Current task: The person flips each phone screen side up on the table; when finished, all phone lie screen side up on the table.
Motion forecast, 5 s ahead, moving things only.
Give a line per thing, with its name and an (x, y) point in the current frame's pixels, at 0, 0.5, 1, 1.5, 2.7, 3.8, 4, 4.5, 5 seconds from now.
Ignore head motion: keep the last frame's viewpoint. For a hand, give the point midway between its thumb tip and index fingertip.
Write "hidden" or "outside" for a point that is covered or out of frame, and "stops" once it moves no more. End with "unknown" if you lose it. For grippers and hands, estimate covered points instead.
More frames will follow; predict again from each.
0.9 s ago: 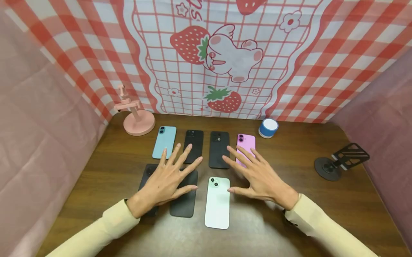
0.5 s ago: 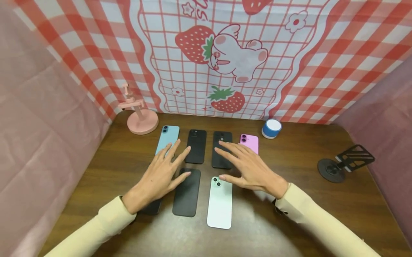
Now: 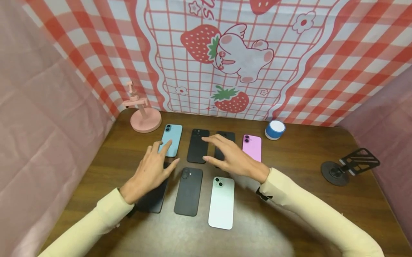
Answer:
left hand: (175, 150) (170, 148) (171, 146) (174, 146) (173, 145) (172, 142) (173, 141) (171, 140) (167, 139)
right hand: (203, 149) (189, 138) (183, 131) (181, 128) (179, 130) (181, 123) (180, 123) (179, 127) (177, 129)

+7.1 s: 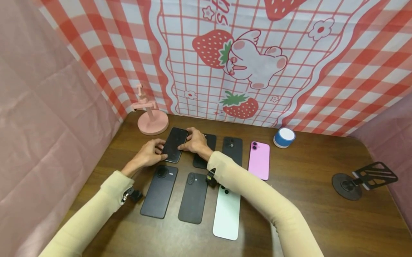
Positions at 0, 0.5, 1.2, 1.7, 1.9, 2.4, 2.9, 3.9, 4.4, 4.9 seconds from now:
left hand: (167, 149) (167, 148) (168, 148) (173, 146) (180, 146) (201, 151) (208, 154) stops
right hand: (182, 138) (182, 138) (188, 136) (201, 137) (206, 136) (213, 138) stops

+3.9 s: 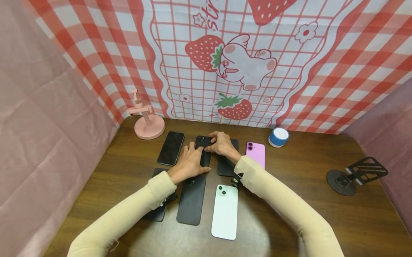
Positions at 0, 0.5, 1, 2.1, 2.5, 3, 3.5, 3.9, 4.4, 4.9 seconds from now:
left hand: (206, 158) (206, 157) (207, 157) (204, 158) (204, 156) (203, 155) (203, 153) (204, 151) (201, 149) (193, 148)

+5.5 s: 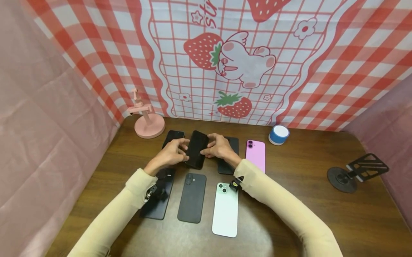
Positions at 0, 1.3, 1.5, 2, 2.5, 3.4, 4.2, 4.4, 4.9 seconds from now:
left hand: (190, 149) (190, 151) (190, 151) (202, 149) (220, 151) (236, 161) stops
right hand: (204, 144) (205, 143) (205, 144) (215, 143) (228, 145) (238, 140) (236, 140) (236, 141) (234, 142)

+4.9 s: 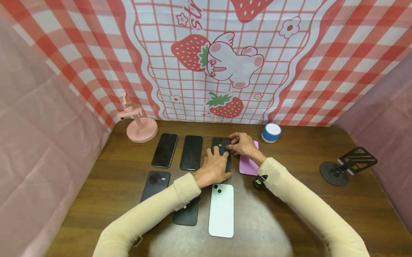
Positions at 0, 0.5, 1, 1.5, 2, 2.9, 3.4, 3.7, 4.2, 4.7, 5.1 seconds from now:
left hand: (230, 164) (230, 163) (230, 164) (232, 161) (233, 159) (228, 154) (225, 152) (222, 151) (216, 150) (212, 154) (212, 155)

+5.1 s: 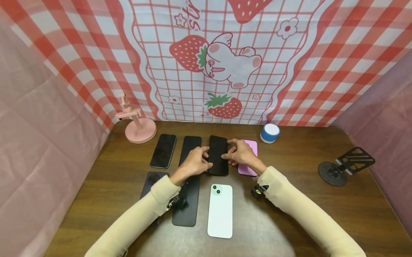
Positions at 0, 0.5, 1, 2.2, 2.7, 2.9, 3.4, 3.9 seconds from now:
left hand: (210, 155) (211, 157) (211, 157) (218, 156) (241, 158) (246, 160) (252, 165) (253, 166)
right hand: (224, 149) (225, 149) (225, 149) (238, 150) (253, 149) (255, 149) stops

